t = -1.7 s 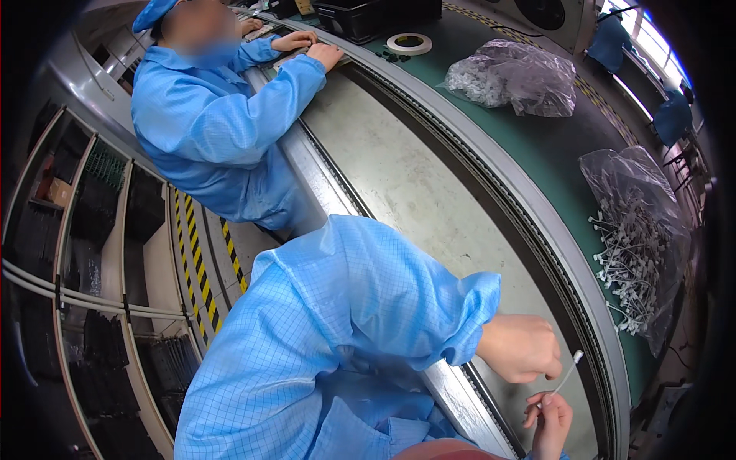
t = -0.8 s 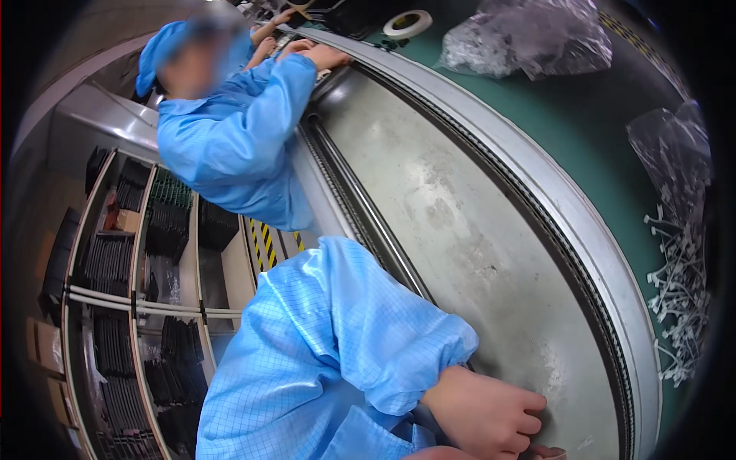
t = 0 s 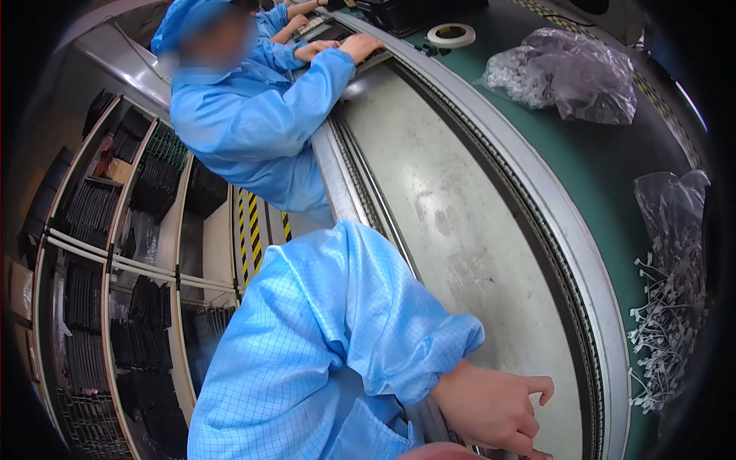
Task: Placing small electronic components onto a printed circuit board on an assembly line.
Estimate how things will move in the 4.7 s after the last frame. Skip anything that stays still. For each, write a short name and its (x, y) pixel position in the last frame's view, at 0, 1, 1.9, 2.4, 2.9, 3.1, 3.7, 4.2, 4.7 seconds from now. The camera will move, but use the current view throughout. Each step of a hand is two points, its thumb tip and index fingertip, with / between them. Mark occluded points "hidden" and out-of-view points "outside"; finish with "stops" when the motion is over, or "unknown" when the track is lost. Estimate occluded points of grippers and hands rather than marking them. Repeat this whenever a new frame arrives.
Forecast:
white connector wire: hidden hidden (535, 437) outside outside outside (538, 445) (550, 445) (546, 443)
left hand: outside/(509, 453) (511, 451)/(517, 447) outside/(511, 447) (507, 448)/(502, 439) outside/(496, 447) outside/(490, 443) outside/(492, 449) outside/(492, 452) outside/(493, 451)
right hand: outside/(519, 454) outside/(528, 458) outside outside outside outside outside outside outside/(531, 456)

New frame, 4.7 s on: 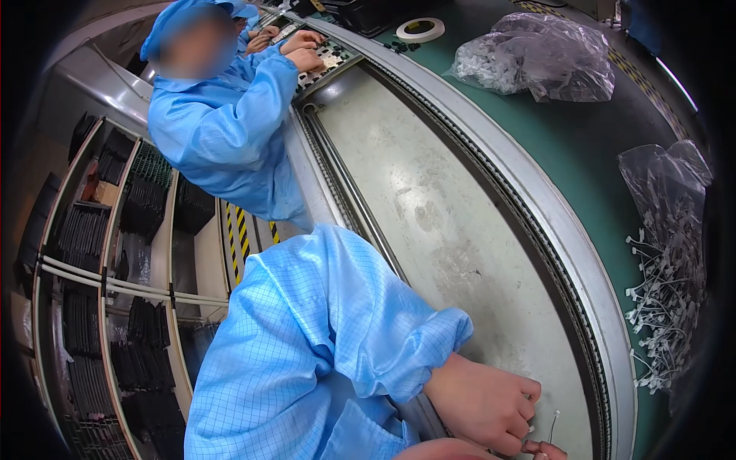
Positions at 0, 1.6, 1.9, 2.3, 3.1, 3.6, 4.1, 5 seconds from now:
white connector wire: (552, 431) (515, 456) (512, 459) outside outside stops
left hand: outside/(494, 446) (485, 455)/(492, 440) (486, 455)/(491, 442) (484, 454)/(492, 439) (479, 451)/(491, 441) (482, 451)/(489, 440) (484, 455)/(487, 442) outside/(489, 444)
right hand: (537, 457)/(537, 446) outside outside outside outside outside outside outside/(532, 459)

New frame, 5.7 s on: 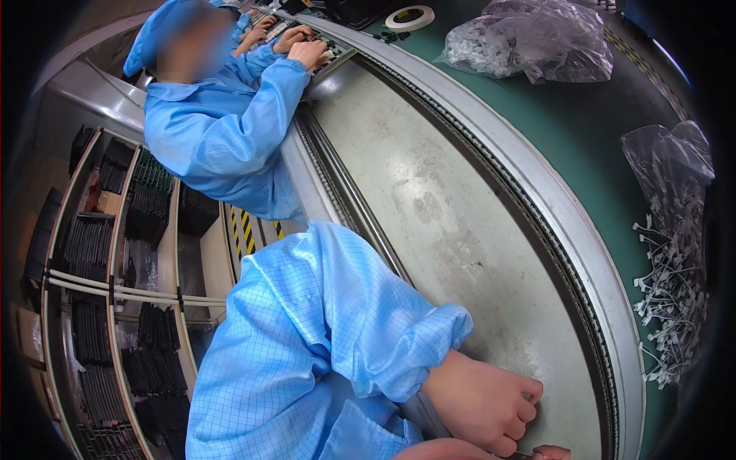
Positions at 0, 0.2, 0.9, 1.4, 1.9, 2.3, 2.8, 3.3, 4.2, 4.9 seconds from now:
white connector wire: (521, 453) (521, 454) (522, 456) (522, 456) (523, 456) (522, 453) (539, 429) (521, 456) (493, 439) (487, 441)
left hand: outside/(491, 444) outside/(491, 444) outside/(491, 445) outside/(491, 446) outside/(490, 446) outside/(490, 445) (490, 459)/(491, 444) (488, 459)/(491, 445) (508, 425)/(504, 415) (507, 426)/(501, 415)
right hand: (534, 459)/(539, 453) (536, 458)/(538, 455) outside/(537, 459) outside/(536, 459) outside/(536, 457) outside/(535, 457) (533, 459)/(537, 453) outside outside outside

